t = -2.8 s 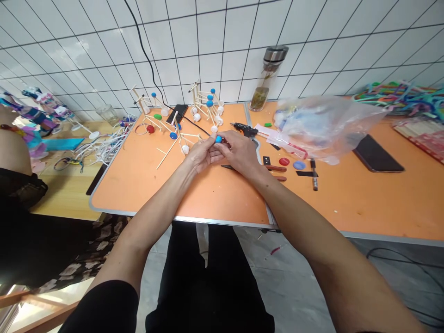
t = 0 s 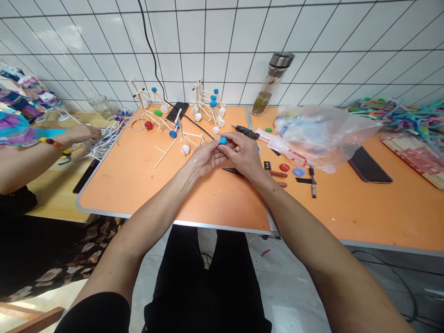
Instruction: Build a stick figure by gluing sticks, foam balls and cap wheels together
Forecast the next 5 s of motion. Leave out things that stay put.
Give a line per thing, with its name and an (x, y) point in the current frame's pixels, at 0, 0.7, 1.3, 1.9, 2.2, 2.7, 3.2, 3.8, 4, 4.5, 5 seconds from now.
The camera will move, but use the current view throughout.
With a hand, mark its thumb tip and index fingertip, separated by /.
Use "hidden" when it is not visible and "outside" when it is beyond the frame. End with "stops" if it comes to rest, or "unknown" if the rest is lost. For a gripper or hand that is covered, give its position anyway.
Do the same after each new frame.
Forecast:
left hand: (222, 135)/(228, 140) (223, 134)/(228, 141) (226, 136)/(225, 141) (232, 140)/(224, 138) (232, 136)/(221, 137) (223, 132)/(227, 141) stops

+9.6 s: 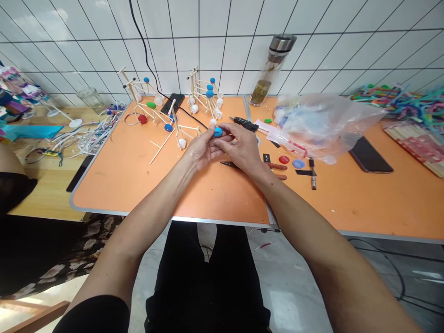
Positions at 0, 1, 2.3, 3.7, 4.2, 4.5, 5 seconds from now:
left hand: (218, 117)/(226, 133) (227, 119)/(226, 134) (225, 121)/(224, 134) (216, 125)/(228, 132) (217, 127)/(229, 131) (215, 123)/(224, 130) (215, 116)/(225, 129)

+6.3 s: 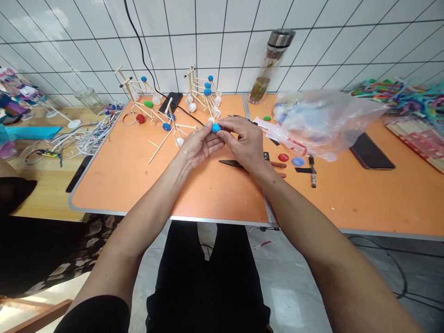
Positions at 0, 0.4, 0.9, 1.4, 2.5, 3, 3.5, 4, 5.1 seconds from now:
left hand: (208, 113)/(219, 123) (211, 111)/(220, 124) (215, 120)/(219, 120) (216, 120)/(222, 126) (229, 129)/(221, 132) (224, 125)/(223, 132) (215, 127)/(221, 131) (215, 127)/(221, 129) (221, 125)/(222, 134)
right hand: (217, 130)/(212, 126) (216, 132)/(212, 125) (215, 134)/(212, 128) (212, 135)/(211, 128) (220, 140)/(211, 133) stops

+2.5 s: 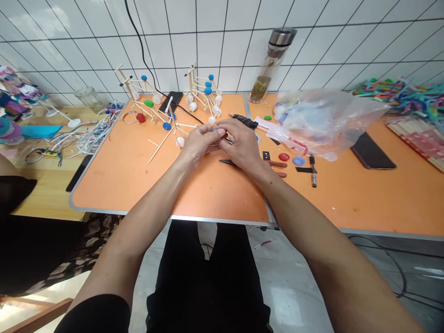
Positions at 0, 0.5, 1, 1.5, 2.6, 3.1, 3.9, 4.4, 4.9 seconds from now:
left hand: (229, 128)/(222, 131) (225, 125)/(223, 131) (215, 126)/(222, 130) (216, 126)/(222, 128) (221, 124)/(222, 133) (227, 126)/(223, 134) (219, 114)/(227, 130) (218, 113)/(225, 129) (221, 117)/(226, 129)

